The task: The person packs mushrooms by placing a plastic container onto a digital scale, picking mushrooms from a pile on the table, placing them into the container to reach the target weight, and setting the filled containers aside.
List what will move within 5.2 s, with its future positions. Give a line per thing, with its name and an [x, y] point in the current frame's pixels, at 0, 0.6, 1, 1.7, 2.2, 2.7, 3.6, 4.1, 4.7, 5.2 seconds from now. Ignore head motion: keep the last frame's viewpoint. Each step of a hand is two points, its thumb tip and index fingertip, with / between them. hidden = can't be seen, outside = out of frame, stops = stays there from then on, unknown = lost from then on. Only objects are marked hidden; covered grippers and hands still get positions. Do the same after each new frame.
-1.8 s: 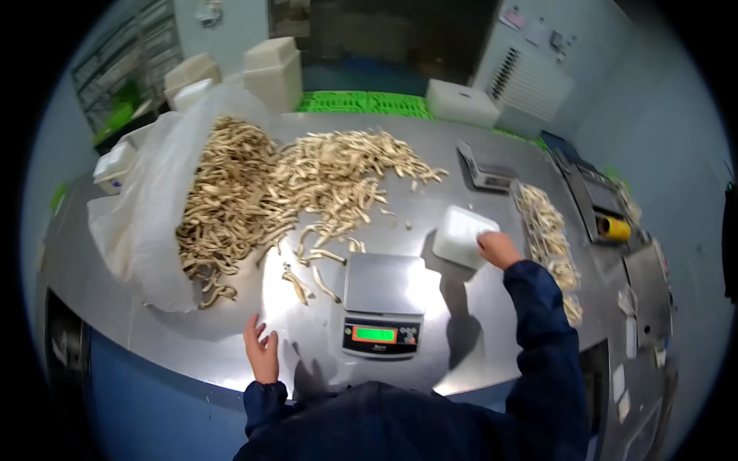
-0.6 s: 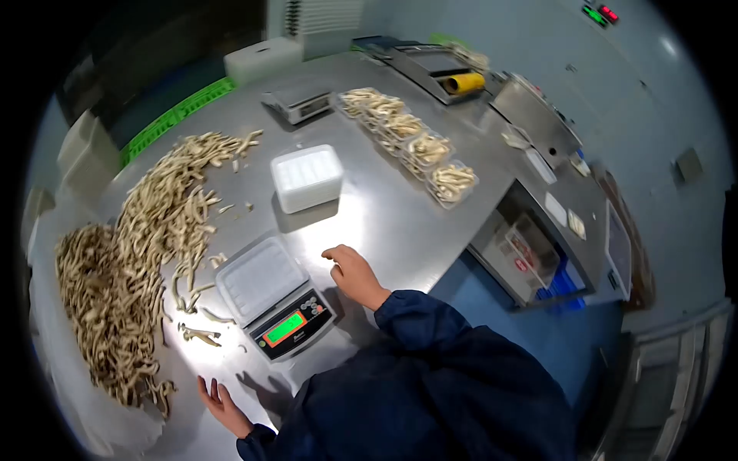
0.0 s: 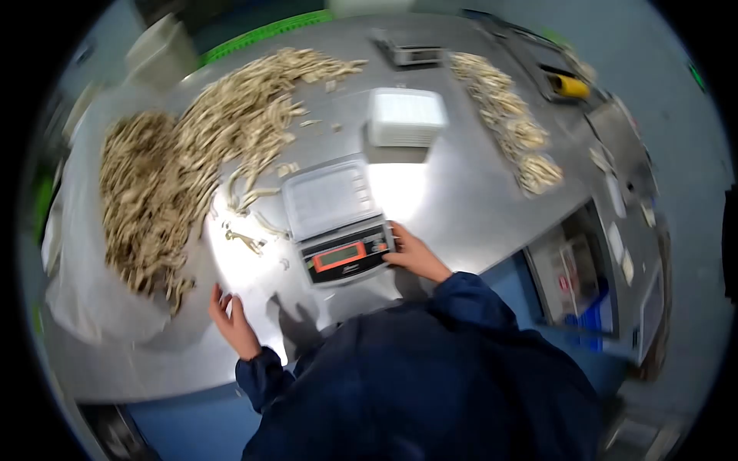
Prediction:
handful of pale mushrooms: hidden hidden hidden [247, 147] [240, 146] [235, 132] [307, 191] [320, 196] [321, 197] [314, 197]
left hand: [234, 299]/[215, 287] [252, 294]/[234, 281] [277, 248]/[238, 236] [234, 179]/[210, 186] [215, 148]/[224, 142] [203, 127]/[226, 128] [236, 162]/[272, 157] [284, 155]/[315, 157] [287, 206]/[285, 185] [309, 228]/[271, 184]
right hand: [385, 257]/[383, 222] [380, 246]/[385, 217] [399, 183]/[401, 165] [283, 97]/[295, 99] [226, 142]/[238, 140] [231, 121]/[232, 125] [331, 202]/[304, 191] [377, 162]/[374, 156] [370, 183]/[367, 175] [341, 195]/[339, 186]

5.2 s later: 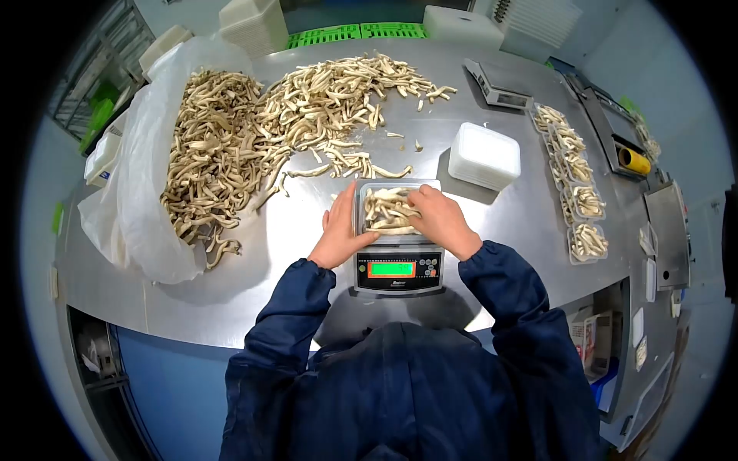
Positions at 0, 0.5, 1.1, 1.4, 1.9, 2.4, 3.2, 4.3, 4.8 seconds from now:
long pale mushroom: hidden hidden hidden hidden hidden hidden hidden [403, 193] [374, 294]
short mushroom piece: hidden hidden [336, 199] [336, 199] [336, 199] hidden hidden [420, 188] [370, 258]
thin pale mushroom: hidden hidden hidden hidden [345, 243] [342, 202] hidden hidden [337, 247]
left hand: [376, 235]/[352, 183] [373, 234]/[356, 200] [389, 229]/[371, 190] [390, 237]/[369, 195] [319, 247]/[311, 235] [334, 206]/[335, 197] [346, 163]/[344, 155] [418, 199]/[412, 191] [343, 236]/[361, 234]
right hand: [415, 215]/[415, 206] [429, 212]/[429, 202] [436, 207]/[436, 203] [426, 210]/[426, 206] [463, 215]/[462, 208] [485, 243]/[483, 238] [491, 272]/[490, 268] [493, 278]/[492, 272] [390, 290]/[376, 293]

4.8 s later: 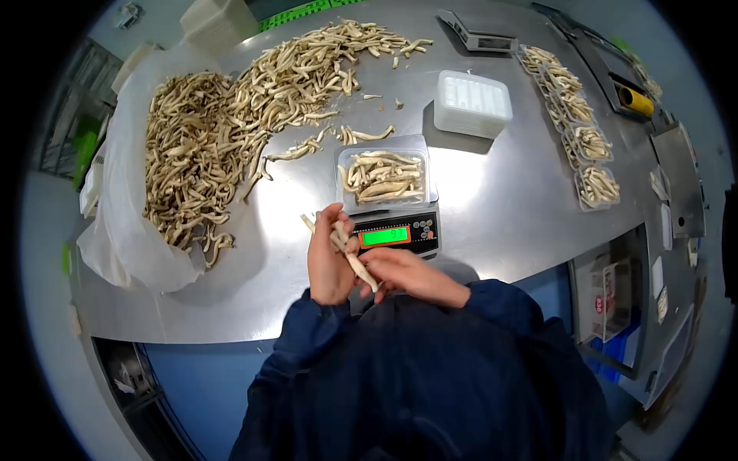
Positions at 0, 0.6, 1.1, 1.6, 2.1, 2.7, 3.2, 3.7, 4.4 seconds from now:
clear plastic container: [384, 179] [384, 179] [384, 179] [384, 179] [384, 179] [385, 182] [512, 185] [607, 188] [602, 181]
handful of pale mushrooms: [384, 177] [384, 177] [384, 177] [384, 177] [384, 177] [385, 179] [514, 182] [608, 187] [603, 181]
long pale mushroom: [360, 269] [373, 168] hidden hidden hidden hidden hidden hidden hidden
short mushroom piece: [341, 232] [329, 262] [340, 273] [369, 279] hidden hidden hidden hidden hidden
thin pale mushroom: [311, 225] [316, 270] [324, 265] [322, 273] [290, 188] hidden hidden hidden hidden
left hand: [317, 212]/[337, 206] [310, 250]/[324, 238] [341, 262]/[363, 248] [341, 271]/[348, 252] [298, 191]/[280, 179] [363, 203]/[332, 170] [334, 216]/[313, 185] [302, 213]/[284, 193] [298, 216]/[277, 197]
right hand: [376, 262]/[362, 266] [392, 188]/[386, 178] [384, 253]/[370, 263] [374, 274]/[361, 271] [313, 131]/[314, 125] [408, 161]/[406, 159] [543, 202]/[544, 200] [616, 211]/[615, 212] [608, 201]/[607, 200]

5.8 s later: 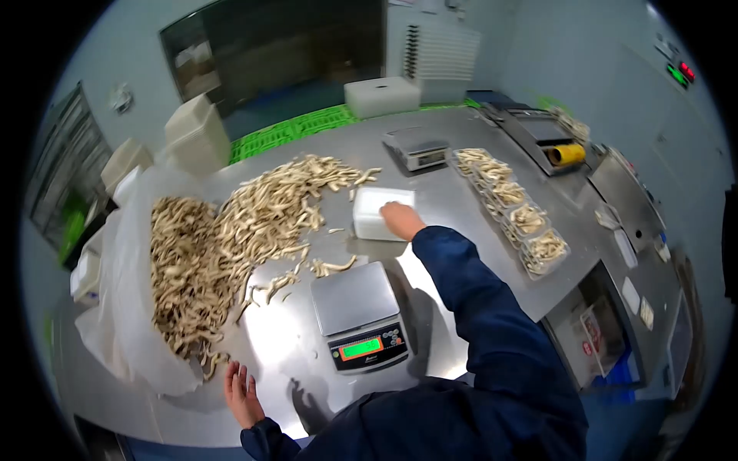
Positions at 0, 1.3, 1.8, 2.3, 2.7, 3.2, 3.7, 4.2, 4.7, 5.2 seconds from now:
clear plastic container: [545, 248] [545, 248] [543, 241] [527, 209] [510, 183] stops
clear plastic container: [383, 206] [354, 303] stops
stacked row of mushroom-filled containers: [511, 203] [511, 203] [506, 198] [493, 174] [479, 153] [475, 149] stops
handful of pale mushrooms: [545, 247] [545, 247] [543, 241] [527, 208] [510, 182] stops
left hand: [232, 377]/[229, 364] [272, 360]/[271, 349] [276, 352]/[275, 342] [278, 351]/[275, 342] [270, 348]/[265, 341] [277, 357]/[275, 348] [275, 362]/[267, 353] [216, 333]/[197, 341] [197, 286]/[203, 304] [226, 280]/[224, 277]
right hand: [389, 218]/[388, 217] [559, 280]/[555, 283] [549, 257]/[542, 262] [534, 222]/[528, 228] [518, 192]/[512, 197] [486, 218]/[485, 219] [428, 296]/[427, 293] [443, 330]/[444, 314] [442, 330]/[443, 314] [427, 263]/[422, 259]

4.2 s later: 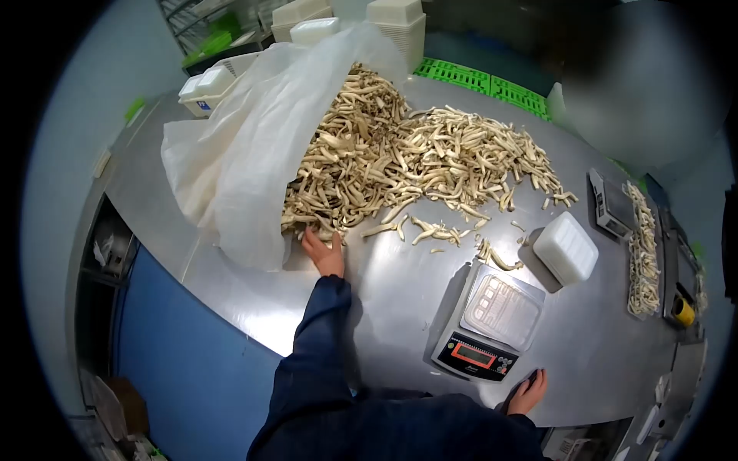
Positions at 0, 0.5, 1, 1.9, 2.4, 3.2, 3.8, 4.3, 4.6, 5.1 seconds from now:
handful of pale mushrooms: hidden hidden hidden hidden [406, 220] [401, 219] [427, 223] [510, 287] [508, 309] [510, 310]
left hand: [336, 233]/[307, 227] [349, 173]/[337, 192] [402, 199]/[393, 190] [398, 190]/[377, 178] [374, 211]/[369, 203] [395, 217]/[394, 207] [372, 229]/[358, 219] [421, 276]/[421, 258] [434, 295]/[435, 278] [406, 315]/[401, 310]
right hand: [528, 383]/[540, 371] [529, 383]/[540, 371] [577, 330]/[576, 323] [491, 164]/[501, 163] [420, 209]/[427, 197] [398, 214]/[399, 217] [426, 216]/[425, 212] [516, 318]/[510, 301] [518, 318]/[518, 292] [567, 370]/[566, 360]

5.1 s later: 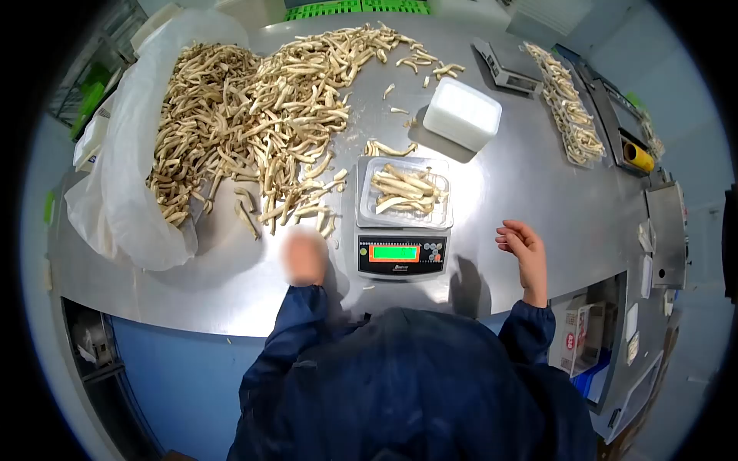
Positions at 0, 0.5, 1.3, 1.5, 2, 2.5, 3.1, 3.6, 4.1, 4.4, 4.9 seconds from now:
long curved mushroom: hidden [292, 235] [418, 266] [403, 299] [415, 237] [410, 215] stops
small pale mushroom: hidden hidden hidden hidden hidden hidden hidden [309, 191] [367, 191] [373, 193] [373, 193]
left hand: [315, 242]/[307, 239] [288, 246]/[289, 251] [389, 265]/[396, 253] [381, 296]/[388, 287] [363, 277]/[360, 243] [351, 274]/[346, 245] [328, 222]/[321, 220] [308, 202]/[305, 202] [367, 185]/[364, 191] [363, 183]/[359, 178] [344, 195]/[349, 198]
right hand: [509, 233]/[503, 223] [495, 222]/[489, 211] [468, 252]/[456, 246] [424, 301]/[418, 297] [440, 247]/[439, 240] [442, 218]/[442, 205] [493, 238]/[493, 231] [493, 241]/[491, 231] stops

